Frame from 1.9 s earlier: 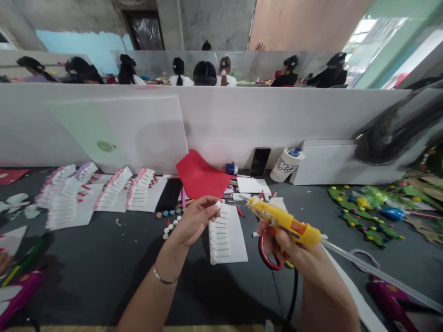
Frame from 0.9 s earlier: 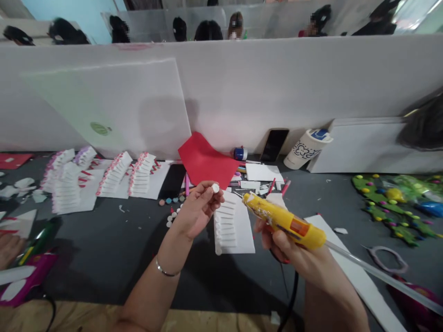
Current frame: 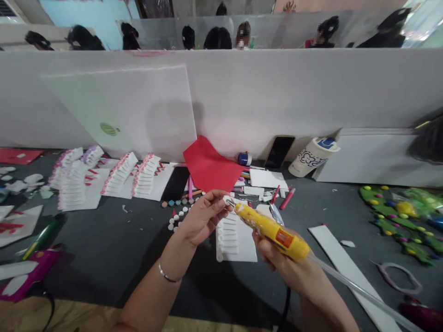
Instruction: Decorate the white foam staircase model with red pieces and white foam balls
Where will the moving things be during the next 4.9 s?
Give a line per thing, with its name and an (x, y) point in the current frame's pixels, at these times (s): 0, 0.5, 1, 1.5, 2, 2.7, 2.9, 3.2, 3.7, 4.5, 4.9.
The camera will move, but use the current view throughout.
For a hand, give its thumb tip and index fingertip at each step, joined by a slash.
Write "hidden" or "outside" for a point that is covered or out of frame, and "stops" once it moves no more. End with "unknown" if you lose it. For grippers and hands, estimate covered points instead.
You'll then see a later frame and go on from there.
yellow hot glue gun: (273, 231) (272, 232) (272, 232) (270, 234) (272, 232) (271, 232) (270, 233) (280, 231) (309, 222) (311, 221) (307, 217)
small white foam ball: (227, 199) (226, 199) (226, 199) (225, 199) (226, 199) (224, 200) (225, 202) (222, 197) (222, 213) (221, 217) (221, 217)
left hand: (229, 203)/(226, 197) (228, 202)/(225, 197) (227, 202)/(225, 197) (228, 202)/(224, 197) (228, 202)/(225, 197) (226, 203)/(222, 198) (226, 204)/(223, 199) (224, 199)/(221, 196) (221, 216)/(226, 215) (220, 218)/(225, 221) (220, 218)/(224, 220)
right hand: (255, 241)/(254, 246) (253, 240)/(259, 252) (252, 241)/(260, 255) (251, 242)/(258, 253) (252, 240)/(263, 256) (252, 240)/(262, 256) (251, 241)/(263, 257) (258, 236)/(268, 255) (282, 222)/(279, 241) (283, 224)/(280, 240) (286, 222)/(280, 236)

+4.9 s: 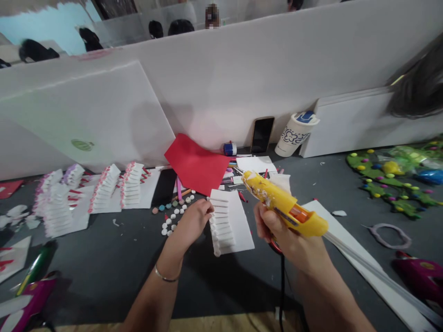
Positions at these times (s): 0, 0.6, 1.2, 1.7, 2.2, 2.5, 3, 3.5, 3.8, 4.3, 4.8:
yellow hot glue gun: (282, 202) (268, 210) (262, 212) (262, 213) (263, 216) (263, 218) (266, 215) (266, 215) (262, 215) (281, 206) (259, 232)
small white foam ball: hidden hidden hidden hidden hidden hidden (202, 214) (217, 213) (213, 210) (203, 212) (192, 207)
left hand: (211, 215)/(215, 217) (200, 208)/(202, 212) (210, 212)/(210, 216) (208, 207)/(208, 211) (171, 217)/(174, 220) (181, 215)/(182, 213) (205, 222)/(201, 215) (215, 218)/(216, 213) (208, 216)/(213, 212) (203, 216)/(202, 214) (198, 215)/(196, 203)
right hand: (260, 211)/(262, 225) (262, 207)/(255, 219) (257, 211)/(249, 221) (257, 211)/(249, 220) (258, 213)/(251, 223) (258, 214)/(251, 223) (261, 213)/(252, 221) (261, 213)/(251, 223) (259, 218)/(249, 225) (277, 216)/(256, 224) (246, 253)/(237, 254)

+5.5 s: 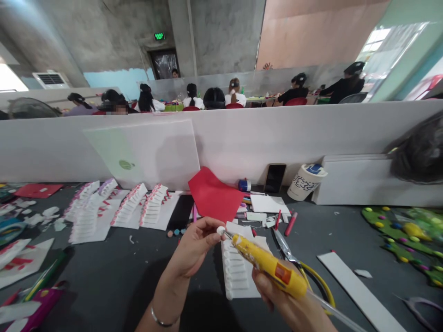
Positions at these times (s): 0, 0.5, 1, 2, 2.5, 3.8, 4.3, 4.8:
yellow hot glue gun: (269, 264) (265, 265) (264, 266) (296, 243) (278, 231) (265, 235) (267, 236) (279, 233)
small white foam ball: (221, 231) (220, 229) (219, 229) (224, 224) (227, 237) (229, 238) (227, 239) hidden
left hand: (225, 236)/(224, 228) (225, 237)/(222, 227) (223, 235)/(220, 227) (225, 229)/(224, 223) (224, 242)/(231, 241) (225, 239)/(231, 241) (217, 231)/(222, 232) (189, 233)/(189, 235)
right hand: (252, 275)/(261, 292) (246, 274)/(259, 292) (245, 275)/(258, 292) (278, 245)/(270, 266) (271, 226)/(263, 238) (258, 233)/(254, 245) (260, 233)/(255, 245) (269, 231)/(263, 241)

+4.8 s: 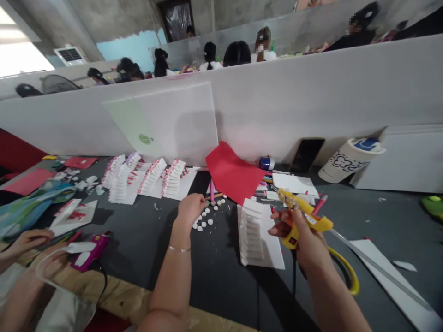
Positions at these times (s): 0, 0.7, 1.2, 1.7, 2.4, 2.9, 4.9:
yellow hot glue gun: (303, 211) (313, 218) (277, 231) (278, 233) (281, 234) (278, 234) hidden
small white foam ball: hidden (232, 198) (238, 196) (237, 198) (238, 200) (237, 198) (244, 206)
left hand: (204, 204)/(204, 206) (233, 201)/(233, 196) (240, 201)/(237, 193) (239, 201)/(236, 194) (240, 202)/(238, 196) (238, 201)/(235, 194) (243, 207)/(247, 209)
right hand: (292, 209)/(282, 218) (294, 223)/(282, 229) (262, 240)/(258, 243) (259, 238)/(267, 253) (259, 239)/(272, 255) (259, 239)/(271, 255) unknown

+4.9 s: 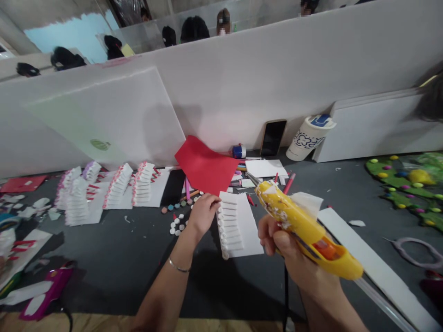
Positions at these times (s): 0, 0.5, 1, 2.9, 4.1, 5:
yellow hot glue gun: hidden hidden (312, 227) (291, 228) (262, 226) (264, 227)
small white foam ball: hidden hidden hidden (203, 197) (213, 192) (212, 192)
left hand: (219, 204)/(223, 205) (219, 204)/(225, 205) (207, 196)/(209, 200) (207, 203)/(204, 191) (216, 195)/(217, 187) (215, 194)/(216, 187)

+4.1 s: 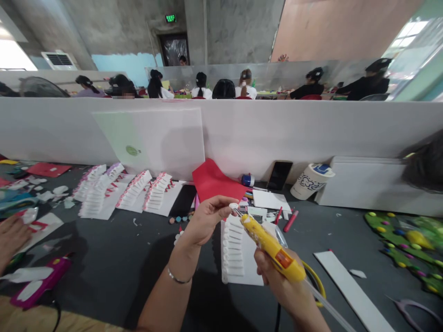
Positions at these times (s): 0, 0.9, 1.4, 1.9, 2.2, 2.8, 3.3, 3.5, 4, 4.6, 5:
small white foam ball: (233, 207) (233, 206) (235, 206) (236, 205) (237, 205) (234, 204) (234, 204) (234, 204) (236, 207) (233, 204) (229, 198)
left hand: (236, 209)/(236, 203) (236, 208)/(236, 203) (238, 207)/(237, 202) (239, 206)/(238, 202) (239, 208)/(238, 203) (237, 206)/(236, 202) (235, 205)/(234, 201) (236, 205)/(234, 202) (238, 208)/(236, 203) (236, 206)/(234, 202) (231, 198)/(228, 196)

